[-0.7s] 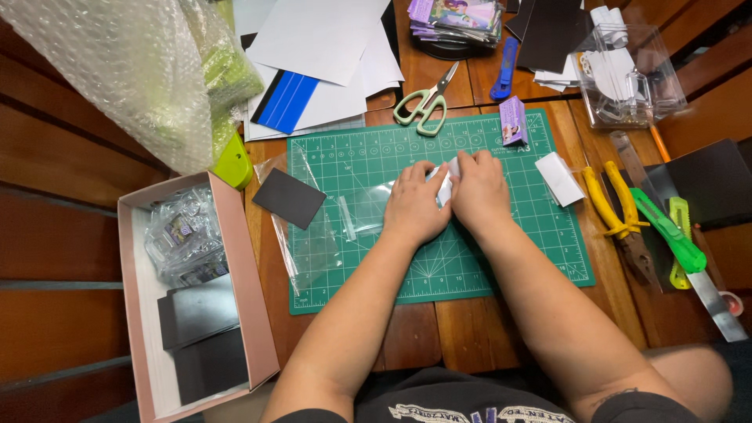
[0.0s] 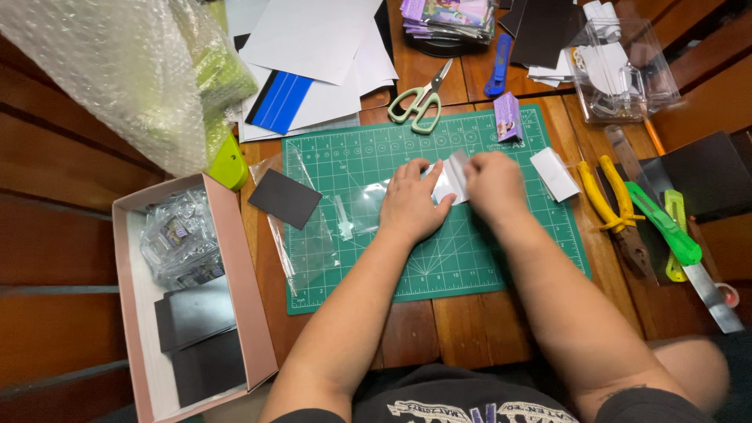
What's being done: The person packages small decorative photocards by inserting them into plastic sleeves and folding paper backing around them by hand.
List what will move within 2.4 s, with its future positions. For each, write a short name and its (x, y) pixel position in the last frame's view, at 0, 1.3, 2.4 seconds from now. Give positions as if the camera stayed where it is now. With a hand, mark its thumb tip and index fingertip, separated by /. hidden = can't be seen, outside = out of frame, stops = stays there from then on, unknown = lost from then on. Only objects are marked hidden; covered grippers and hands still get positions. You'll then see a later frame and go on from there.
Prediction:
right hand: (467, 169)/(468, 169) (575, 155)/(579, 160) (462, 181)/(452, 162)

